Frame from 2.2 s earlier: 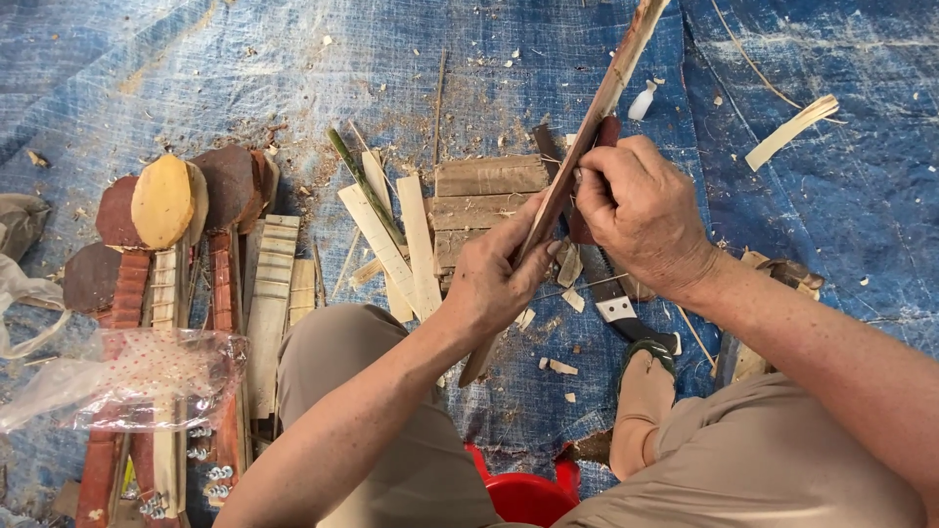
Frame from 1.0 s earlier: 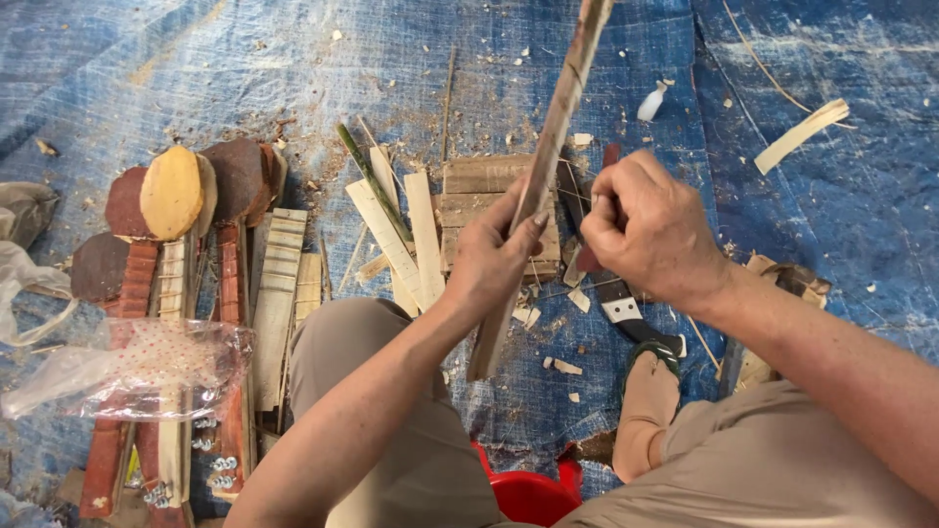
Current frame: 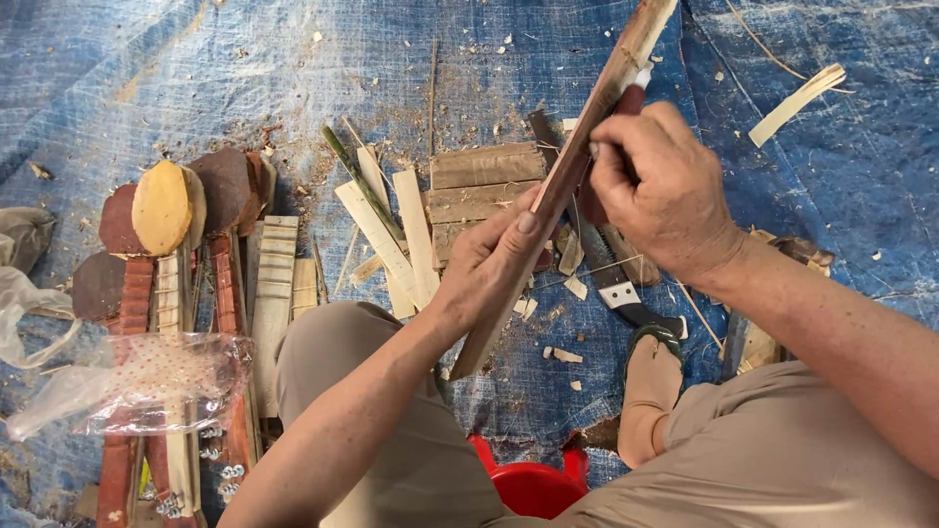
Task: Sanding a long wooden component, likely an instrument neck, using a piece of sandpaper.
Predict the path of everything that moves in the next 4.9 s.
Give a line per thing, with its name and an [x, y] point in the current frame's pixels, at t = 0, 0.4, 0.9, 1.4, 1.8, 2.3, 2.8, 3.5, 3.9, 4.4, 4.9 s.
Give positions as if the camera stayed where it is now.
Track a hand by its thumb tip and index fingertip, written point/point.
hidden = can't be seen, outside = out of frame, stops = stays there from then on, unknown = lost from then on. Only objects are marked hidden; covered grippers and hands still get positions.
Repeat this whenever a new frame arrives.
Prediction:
long wooden instrument neck: [566, 173] [540, 175] [537, 198] [535, 199] [529, 194] [526, 201] [537, 210] [528, 175] [524, 181] [522, 180] [522, 203]
red and grey sandpaper piece: [607, 147] [535, 198] [538, 153] [561, 123] [513, 195] [525, 190] [590, 121] [517, 198] [515, 211] [525, 195] [547, 164]
left hand: [530, 222]/[553, 189] [485, 189]/[516, 206] [480, 183]/[532, 218] [463, 182]/[531, 205] [469, 187]/[540, 214] [480, 181]/[531, 211] [492, 185]/[545, 220] [470, 178]/[521, 192] [468, 166]/[524, 182] stops
right hand: [608, 138]/[604, 132] [531, 241]/[508, 225] [545, 184]/[534, 156] [578, 134]/[589, 126] [520, 220]/[519, 197] [564, 192]/[535, 177] [608, 154]/[577, 135] [545, 214]/[502, 193] [539, 231]/[503, 207] [541, 220]/[513, 198] [557, 196]/[532, 178]

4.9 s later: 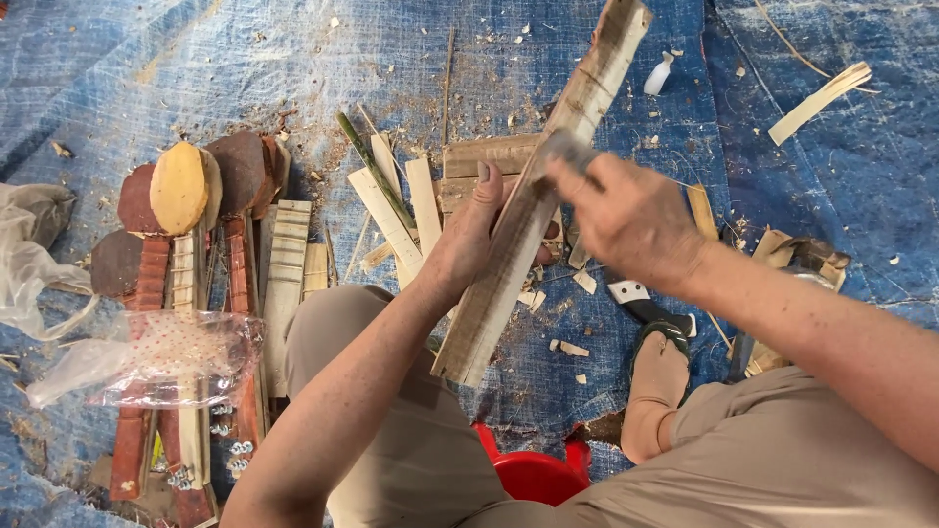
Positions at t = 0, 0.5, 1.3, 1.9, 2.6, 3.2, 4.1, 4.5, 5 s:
long wooden instrument neck: [537, 194] [541, 194] [528, 183] [525, 185] [526, 196] [520, 160] [501, 163] [511, 164] [511, 166]
red and grey sandpaper piece: [563, 155] [568, 147] [513, 217] [511, 218] [555, 152] [536, 186] [487, 265] [499, 269] [500, 257]
left hand: [491, 158]/[541, 177] [480, 166]/[532, 187] [488, 161]/[535, 187] [481, 167]/[534, 191] [486, 165]/[546, 188] [475, 149]/[524, 165] [467, 151]/[509, 178] [486, 157]/[507, 168] [478, 154]/[513, 175]
right hand: [572, 188]/[547, 169] [577, 184]/[552, 160] [527, 224]/[502, 215] [524, 226]/[504, 213] [563, 186]/[540, 166] [547, 207]/[520, 186] [500, 272]/[468, 264] [511, 292]/[488, 279] [513, 278]/[484, 261]

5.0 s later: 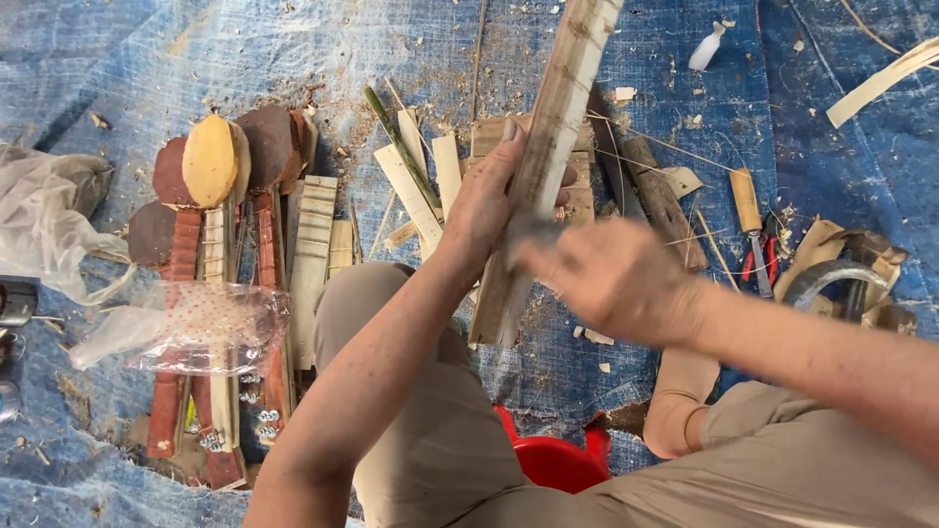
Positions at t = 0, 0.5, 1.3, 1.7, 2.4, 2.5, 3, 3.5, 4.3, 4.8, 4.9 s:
long wooden instrument neck: [549, 142] [555, 145] [554, 145] [539, 142] [561, 151] [561, 148] [566, 144] [560, 141] [565, 154] [589, 168] [596, 171]
red and grey sandpaper piece: [533, 238] [545, 221] [540, 239] [514, 302] [539, 242] [562, 192] [540, 239] [522, 268] [604, 143] [661, 86] [673, 88]
left hand: [515, 128]/[550, 152] [517, 128]/[550, 146] [523, 124]/[562, 149] [503, 121]/[546, 142] [522, 134]/[553, 154] [520, 135]/[544, 148] [530, 126]/[561, 145] [522, 129]/[559, 149] [528, 141]/[560, 165] [545, 156]/[588, 184] [553, 162]/[596, 185]
right hand: [545, 261]/[516, 242] [556, 246]/[524, 224] [545, 259]/[521, 248] [524, 309]/[491, 302] [546, 259]/[519, 246] [569, 219]/[542, 203] [541, 260]/[518, 252] [535, 275]/[505, 268] [601, 179]/[579, 154] [654, 122]/[635, 96] [663, 118]/[643, 87]

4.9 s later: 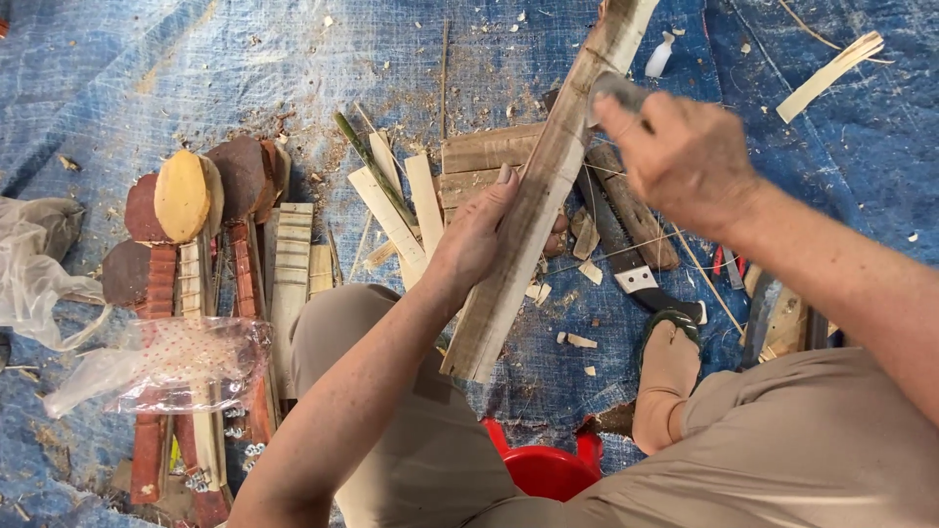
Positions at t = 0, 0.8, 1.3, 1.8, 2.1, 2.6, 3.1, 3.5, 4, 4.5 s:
long wooden instrument neck: [552, 179] [498, 152] [482, 137] [453, 137] [458, 131] [458, 117] [435, 122] [427, 186] [472, 240] [487, 239]
red and grey sandpaper piece: [616, 97] [665, 89] [715, 101] [667, 136] [592, 137] [550, 146] [578, 142] [544, 107] [549, 109] [572, 86]
left hand: [510, 173]/[554, 192] [501, 163]/[515, 159] [479, 144]/[488, 141] [441, 130]/[465, 149] [442, 121]/[479, 122] [448, 107]/[479, 112] [437, 125]/[450, 128] [405, 161]/[448, 174] [460, 215]/[498, 240] [471, 212]/[510, 237]
right hand: [610, 125]/[589, 97] [674, 120]/[656, 91] [738, 119]/[725, 117] [710, 158]/[656, 139] [613, 156]/[586, 140] [554, 143]/[538, 138] [583, 151]/[568, 134] [557, 135]/[538, 113] [553, 128]/[538, 114] [552, 123]/[557, 101]

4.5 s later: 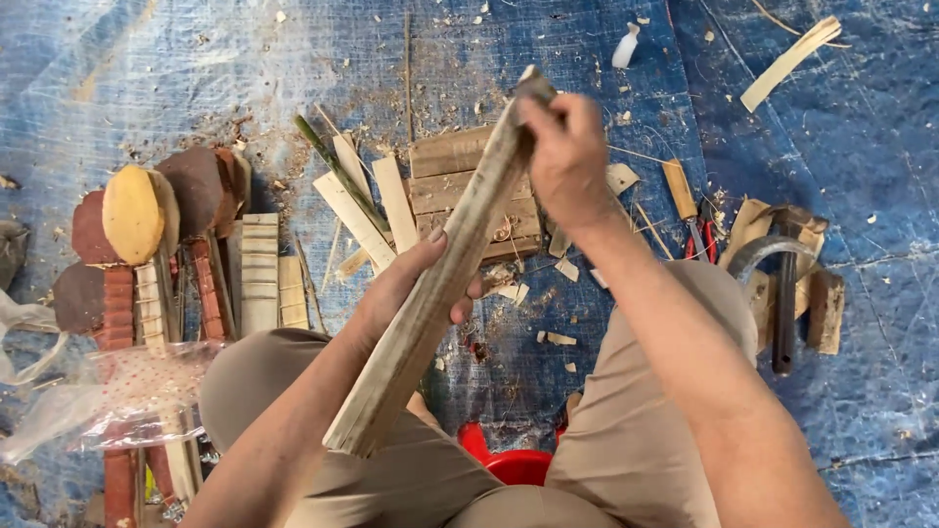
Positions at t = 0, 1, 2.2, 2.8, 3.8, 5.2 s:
long wooden instrument neck: [458, 257] [420, 237] [405, 209] [410, 221] [422, 257] [283, 181]
red and grey sandpaper piece: [536, 94] [477, 126] [434, 258] [443, 267] [504, 104] [520, 135]
left hand: [439, 231]/[481, 252] [399, 226]/[441, 241] [424, 245]/[416, 202] [430, 250]/[421, 219] [427, 270]/[449, 236] [343, 172]/[351, 173]
right hand: [517, 132]/[521, 110] [516, 128]/[501, 108] [626, 524]/[648, 473] [607, 418]/[628, 373] [495, 139]/[488, 128] [515, 146]/[515, 135]

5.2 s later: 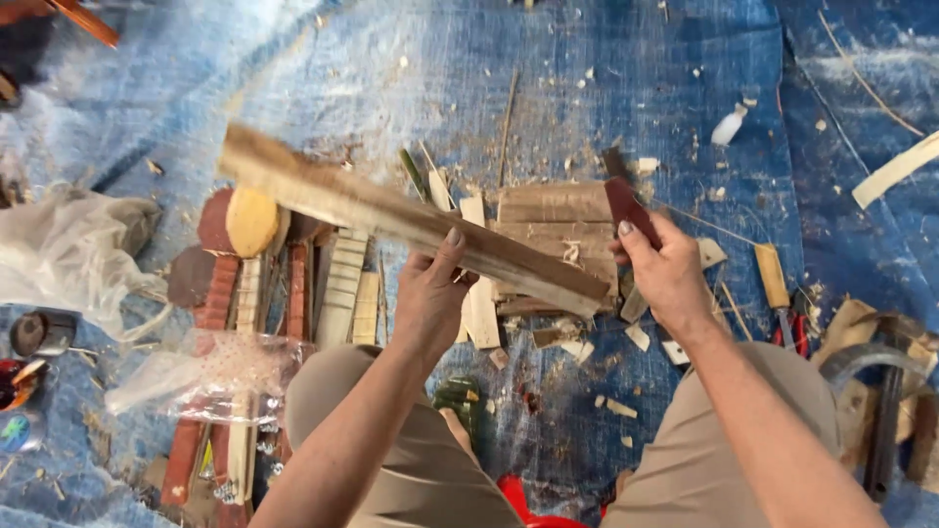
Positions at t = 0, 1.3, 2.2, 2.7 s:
long wooden instrument neck: [411, 223] [442, 255] [455, 273] [384, 246]
red and grey sandpaper piece: [629, 211] [660, 207] [662, 194] [617, 256]
left hand: [466, 224]/[467, 223] [455, 238]/[480, 212] [493, 238]/[500, 210] [440, 225]/[458, 204]
right hand: [623, 221]/[623, 210] [655, 220]/[655, 217] [673, 217]/[664, 199] [613, 259]/[616, 240]

